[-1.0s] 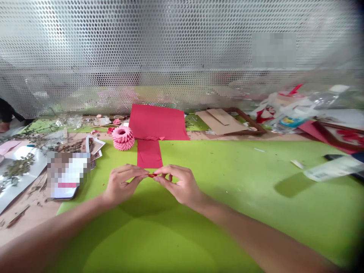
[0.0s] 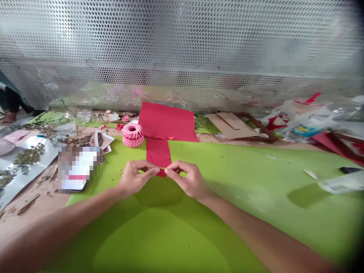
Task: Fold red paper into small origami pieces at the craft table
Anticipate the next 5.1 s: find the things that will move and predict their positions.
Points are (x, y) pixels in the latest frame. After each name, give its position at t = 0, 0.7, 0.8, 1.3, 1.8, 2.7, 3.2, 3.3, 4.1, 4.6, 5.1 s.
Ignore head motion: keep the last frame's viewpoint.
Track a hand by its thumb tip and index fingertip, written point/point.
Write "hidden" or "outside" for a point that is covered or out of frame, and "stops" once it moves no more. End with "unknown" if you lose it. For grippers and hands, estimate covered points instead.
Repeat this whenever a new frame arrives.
left hand: (160, 169)/(160, 172) (159, 167)/(158, 170) (159, 167)/(158, 170) (159, 168)/(157, 172) (157, 173)/(155, 175) (154, 187)/(158, 181) (157, 187)/(160, 183) (156, 186)/(162, 183) (156, 186)/(162, 184) (155, 186)/(162, 185) (159, 191)/(163, 184)
right hand: (166, 170)/(165, 174) (164, 171)/(163, 174) (164, 171)/(164, 174) (167, 171)/(170, 180) (165, 169)/(170, 175) (170, 180)/(164, 181) (167, 178)/(164, 179) (166, 177)/(165, 178) (163, 175)/(167, 175) (163, 175)/(166, 174) (163, 176)/(164, 170)

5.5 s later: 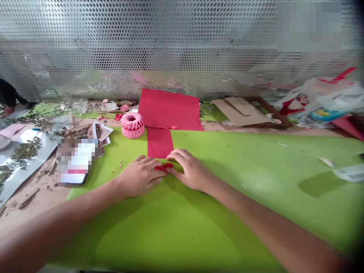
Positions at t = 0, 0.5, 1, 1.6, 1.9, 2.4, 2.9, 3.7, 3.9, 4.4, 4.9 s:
small folded red paper piece: (163, 167) (161, 166) (168, 165) (164, 159) (164, 159) (164, 159) (169, 173) (165, 174) (165, 174) (168, 164) (164, 168)
left hand: (162, 178)/(166, 176) (161, 169)/(167, 157) (163, 173)/(167, 172) (164, 160)/(158, 171) (163, 160)/(158, 170) (162, 160)/(156, 171) (166, 172)/(158, 180) (162, 170)/(162, 177) (162, 169)/(162, 175) (161, 167)/(158, 169) (160, 167)/(160, 171)
right hand: (168, 167)/(166, 161) (165, 166)/(166, 165) (168, 167)/(168, 173) (166, 162)/(168, 171) (166, 163)/(169, 175) (165, 167)/(167, 178) (165, 167)/(168, 171) (167, 168)/(168, 173) (167, 169)/(171, 174) (175, 155)/(177, 172) (166, 164)/(166, 162)

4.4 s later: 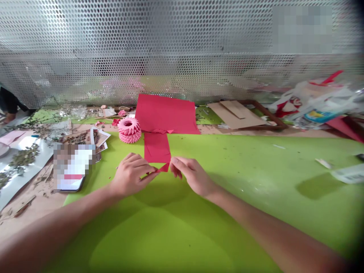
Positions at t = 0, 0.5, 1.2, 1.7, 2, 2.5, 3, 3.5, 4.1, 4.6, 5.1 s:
small folded red paper piece: (164, 168) (160, 173) (162, 167) (158, 166) (159, 169) (158, 177) (158, 177) (164, 172) (164, 175) (167, 174) (168, 175)
left hand: (157, 171)/(154, 174) (155, 172)/(156, 176) (160, 174)/(157, 164) (155, 161)/(153, 169) (158, 167)/(157, 168) (147, 175)/(152, 177) (150, 174)/(154, 178) (156, 174)/(153, 166) (156, 185)/(160, 182) (158, 188)/(163, 184) (159, 188)/(166, 183)
right hand: (170, 159)/(173, 176) (162, 168)/(162, 166) (162, 169)/(161, 170) (163, 179)/(160, 174) (164, 180)/(160, 181) (164, 181)/(159, 185) (161, 181)/(160, 181) (161, 181)/(168, 176) (165, 180)/(173, 176) (167, 178)/(179, 176) (168, 177)/(178, 177)

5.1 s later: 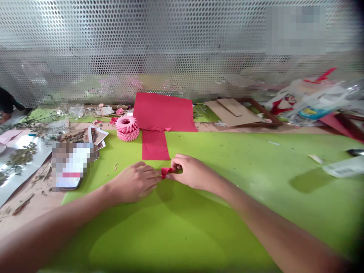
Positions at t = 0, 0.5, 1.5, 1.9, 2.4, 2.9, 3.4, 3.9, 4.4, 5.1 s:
small folded red paper piece: (166, 172) (165, 173) (157, 167) (157, 168) (158, 167) (159, 167) (157, 170) (159, 166) (157, 169) (160, 169)
left hand: (157, 184)/(164, 179) (158, 185)/(163, 180) (159, 170)/(152, 179) (159, 174)/(154, 180) (156, 167)/(150, 179) (147, 168)/(156, 159) (154, 170)/(151, 173) (153, 166)/(151, 175) (156, 170)/(154, 178) (154, 172)/(161, 164)
right hand: (166, 174)/(176, 174) (167, 169)/(171, 170) (159, 167)/(163, 175) (159, 169)/(162, 177) (160, 167)/(164, 175) (160, 169)/(164, 175) (159, 174)/(163, 182) (164, 165)/(164, 174) stops

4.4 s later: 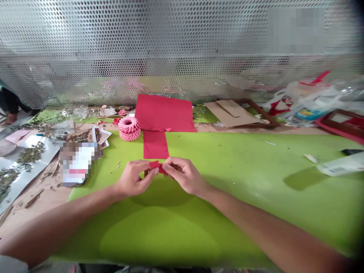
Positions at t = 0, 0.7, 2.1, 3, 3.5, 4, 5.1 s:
small folded red paper piece: (158, 167) (161, 166) (160, 164) (156, 169) (157, 170) (159, 168) (157, 175)
left hand: (157, 168)/(155, 175) (155, 169)/(161, 162) (157, 165)/(154, 164) (159, 171)/(155, 181) (160, 173)/(156, 182) (159, 172)/(160, 163) (150, 172)/(159, 177)
right hand: (161, 166)/(163, 174) (163, 165)/(164, 173) (161, 168)/(161, 173) (160, 173)/(160, 176) (160, 174)/(162, 179) (162, 169)/(165, 177) (160, 169)/(162, 175)

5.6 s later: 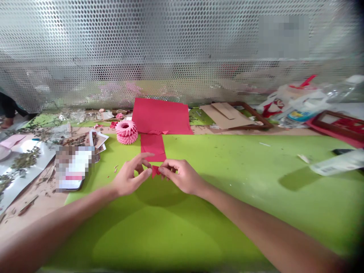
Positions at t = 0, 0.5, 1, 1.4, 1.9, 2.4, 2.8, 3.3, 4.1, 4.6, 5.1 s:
left hand: (151, 170)/(153, 156) (152, 171)/(157, 163) (153, 172)/(157, 166) (154, 174)/(158, 168) (150, 177)/(157, 168) (152, 179)/(155, 177) (155, 173)/(153, 171) (154, 168)/(151, 178) (152, 177)/(152, 170) (152, 174)/(151, 173) (149, 173)/(149, 174)
right hand: (156, 169)/(160, 176) (155, 174)/(158, 182) (155, 179)/(157, 182) (153, 183)/(156, 186) (158, 173)/(158, 180) (157, 175)/(158, 183) (158, 176)/(159, 183) (156, 175)/(160, 183) (158, 174)/(159, 180) (154, 176)/(160, 183) (157, 178)/(162, 183)

